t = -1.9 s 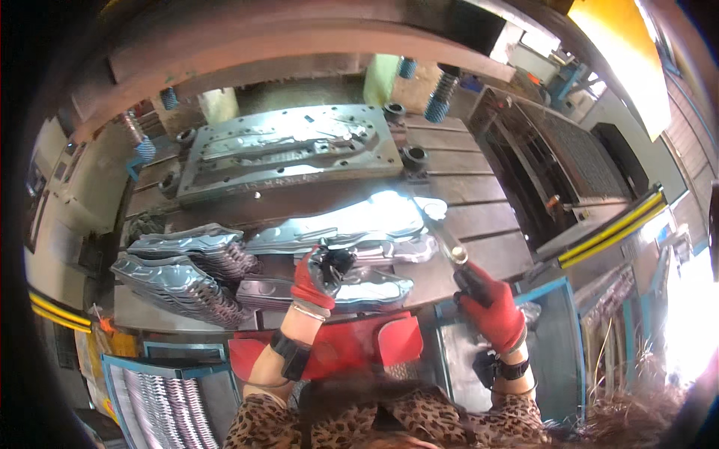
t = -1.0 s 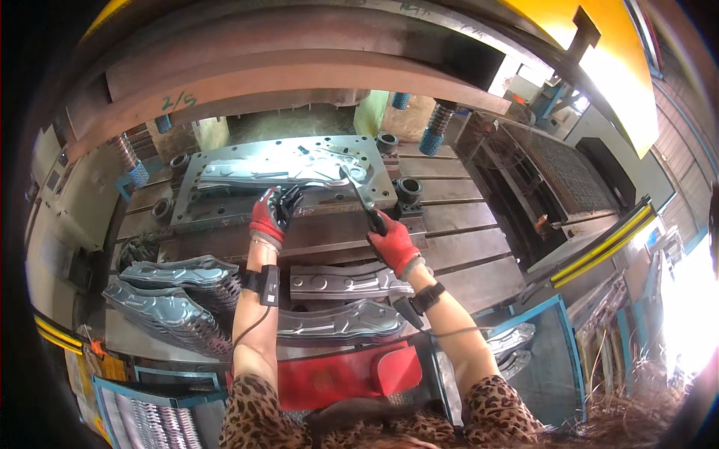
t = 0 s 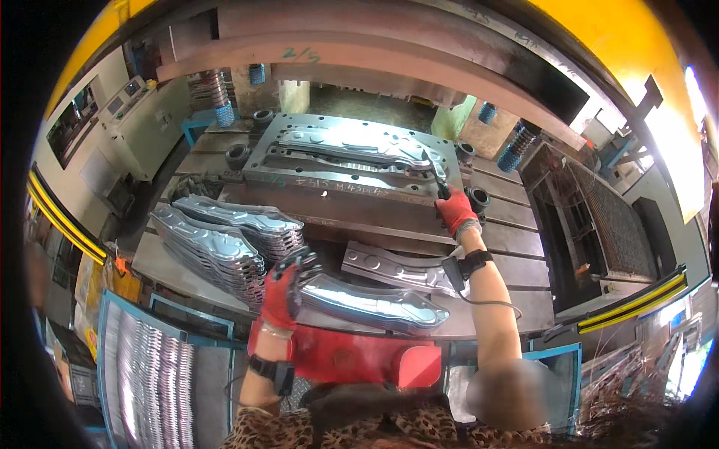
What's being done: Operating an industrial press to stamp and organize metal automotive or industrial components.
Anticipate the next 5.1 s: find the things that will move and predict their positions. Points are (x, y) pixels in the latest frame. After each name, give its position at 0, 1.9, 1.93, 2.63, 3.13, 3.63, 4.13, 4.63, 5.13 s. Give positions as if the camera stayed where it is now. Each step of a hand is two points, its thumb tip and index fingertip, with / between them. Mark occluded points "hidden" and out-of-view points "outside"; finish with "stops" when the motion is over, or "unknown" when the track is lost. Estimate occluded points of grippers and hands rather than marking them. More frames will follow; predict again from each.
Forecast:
metal tongs with black handles: (438, 176) hidden hidden hidden hidden (490, 219) (417, 169) (436, 221) (461, 320)
stamped steel panel: (357, 143) (358, 143) (358, 143) (358, 143) (358, 143) (358, 143) (358, 149) (366, 174) (366, 286)
left hand: (293, 263)/(299, 257) (256, 341)/(254, 335) (256, 342)/(254, 336) (252, 346)/(252, 341) (256, 346)/(247, 346) (327, 277)/(321, 260) (350, 244)/(352, 232) (328, 182)/(345, 187) (344, 288)/(350, 290)
right hand: (440, 201)/(439, 190) (422, 366)/(425, 367) (421, 366)/(424, 367) (419, 366)/(421, 362) (457, 370)/(455, 365) (482, 259)/(492, 230) (416, 198)/(420, 180) (441, 259)/(447, 234) (481, 351)/(474, 330)

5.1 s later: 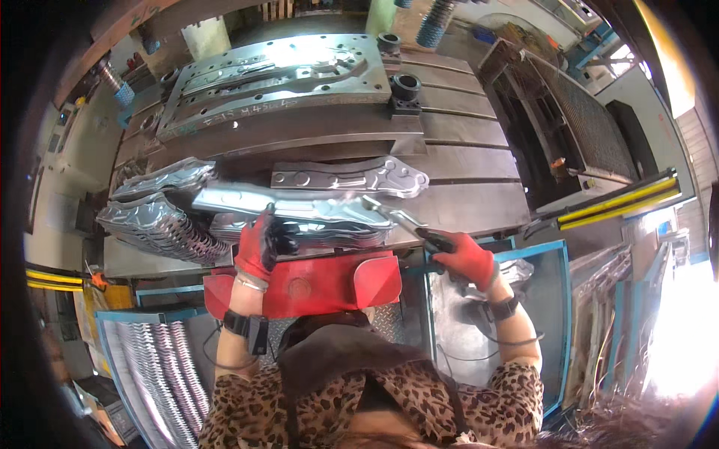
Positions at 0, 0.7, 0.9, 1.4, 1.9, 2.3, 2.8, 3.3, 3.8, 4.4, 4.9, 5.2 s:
metal tongs with black handles: (407, 223) (421, 216) (418, 207) (407, 214) (440, 164) (337, 85) (334, 75) (448, 210) hidden hidden hidden hidden
stamped steel panel: (294, 207) (305, 218) stops
stamped steel panel: (351, 177) (351, 177) (351, 177) (363, 175) (319, 116) (277, 70) (267, 69) (273, 63) stops
left hand: (271, 215)/(282, 216) (265, 224)/(282, 240) (278, 218)/(305, 235) (322, 174)/(333, 171) (296, 134)/(312, 135) (252, 79)/(268, 77) (261, 123)/(271, 116) (171, 285)/(169, 278) (236, 208)/(231, 203) (242, 211)/(234, 207) (241, 217)/(230, 213) (223, 242)/(210, 239)
right hand: (437, 258)/(426, 234) (417, 242)/(425, 218) (418, 243)/(425, 219) (437, 267)/(431, 229) (452, 226)/(456, 185) (345, 115)/(348, 95) (346, 105)/(345, 87) (432, 246)/(444, 226) (385, 275)/(388, 278) (384, 274)/(387, 274) (381, 270)/(385, 274) (393, 277)/(394, 276)

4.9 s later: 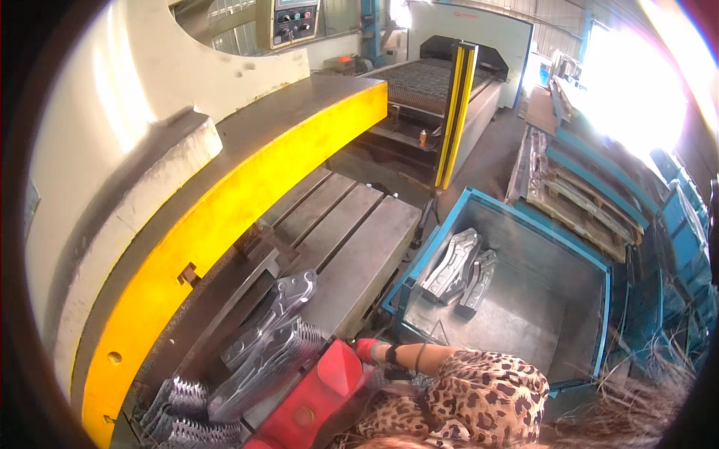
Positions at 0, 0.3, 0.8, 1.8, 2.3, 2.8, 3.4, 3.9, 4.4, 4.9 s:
metal tongs with black handles: hidden hidden (268, 265) (217, 277) (305, 313) (313, 324) (312, 283) (283, 297) stops
stamped steel panel: (165, 278) (165, 278) (165, 278) (178, 290) (249, 358) (261, 365) stops
left hand: (229, 398)/(222, 401) (233, 422)/(225, 427) (217, 408)/(199, 406) (164, 334)/(170, 325) (221, 379)/(238, 378) (272, 385)/(244, 366) (268, 405)/(248, 406) (285, 395)/(298, 384) (297, 381)/(309, 369) (296, 384)/(295, 373)
right hand: (348, 356)/(358, 355) (364, 352)/(367, 350) (292, 304)/(284, 276) (246, 302)/(227, 280) (341, 321)/(319, 306) (339, 328)/(320, 319) (332, 295)/(326, 285) (288, 306)/(281, 295) (287, 312)/(278, 306) (294, 324)/(282, 317)

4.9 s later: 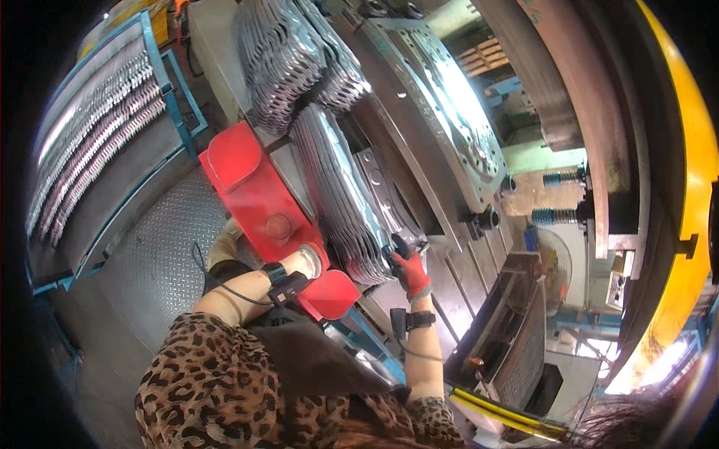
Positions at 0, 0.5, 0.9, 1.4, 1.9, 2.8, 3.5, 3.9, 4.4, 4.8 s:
thick stack of stamped steel panels: (336, 196) (334, 186) (328, 195) (325, 198) (328, 196) (329, 196) (224, 173) (131, 154) (105, 138) (101, 135)
left hand: (310, 221)/(326, 227) (321, 219)/(337, 222) (323, 224)/(339, 224) (304, 206)/(318, 198) (307, 211)/(317, 199) (307, 206)/(325, 198) (206, 186)/(239, 168) (134, 170)/(152, 154) (114, 150)/(122, 143) (96, 145)/(110, 141)
right hand: (388, 253)/(394, 237) (359, 261)/(383, 221) (366, 266)/(381, 222) (371, 262)/(382, 221) (378, 254)/(386, 215) (373, 264)/(380, 218) (277, 289)/(276, 230) (150, 224)/(139, 165) (100, 162)/(104, 122) (87, 153)/(101, 124)

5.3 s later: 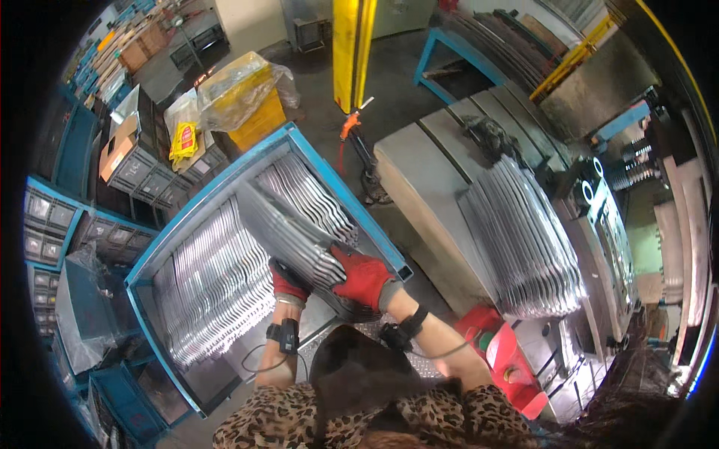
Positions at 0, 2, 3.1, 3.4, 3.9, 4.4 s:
thick stack of stamped steel panels: (298, 241) (300, 216) (309, 207) stops
left hand: (271, 255)/(296, 244) (270, 221)/(270, 217) (284, 207)/(276, 206) (277, 195)/(272, 196) (279, 194)/(272, 196) (287, 202)/(275, 202)
right hand: (335, 288)/(335, 249) (331, 231)/(337, 212) (354, 229)/(363, 207) (326, 212)/(345, 185) (331, 200)/(338, 182) (334, 196)/(340, 187)

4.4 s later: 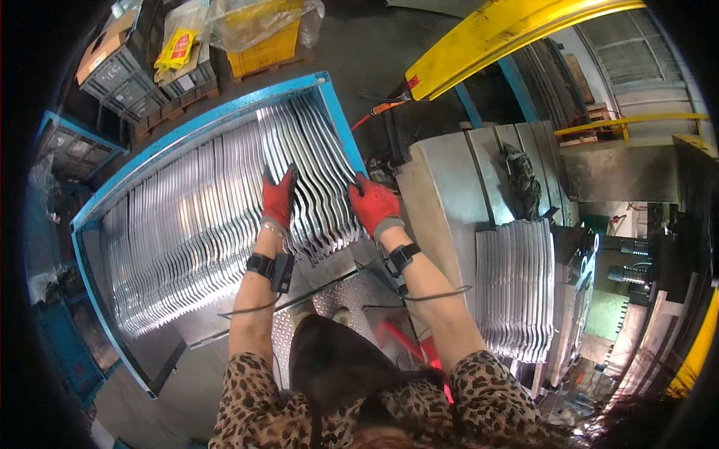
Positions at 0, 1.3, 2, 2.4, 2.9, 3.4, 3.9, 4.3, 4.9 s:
small bundle of stamped steel panels: (522, 286) (522, 286) (525, 283) (524, 293) (519, 289) (516, 296) (467, 308) (271, 259) (274, 213)
left hand: (290, 171)/(271, 164) (299, 163)/(279, 139) (505, 296)/(498, 296) (536, 300)/(534, 305) (518, 300)/(522, 304) (497, 302)/(503, 299) (440, 336)/(446, 328) (270, 288)/(278, 281) (270, 203)/(244, 201)
right hand: (354, 186)/(361, 174) (512, 341)/(532, 327) (519, 340)/(534, 328) (525, 346)/(523, 334) (517, 338)/(529, 325) (511, 351)/(535, 331) (454, 374)/(488, 346) (315, 334)/(331, 302) (302, 261)/(280, 253)

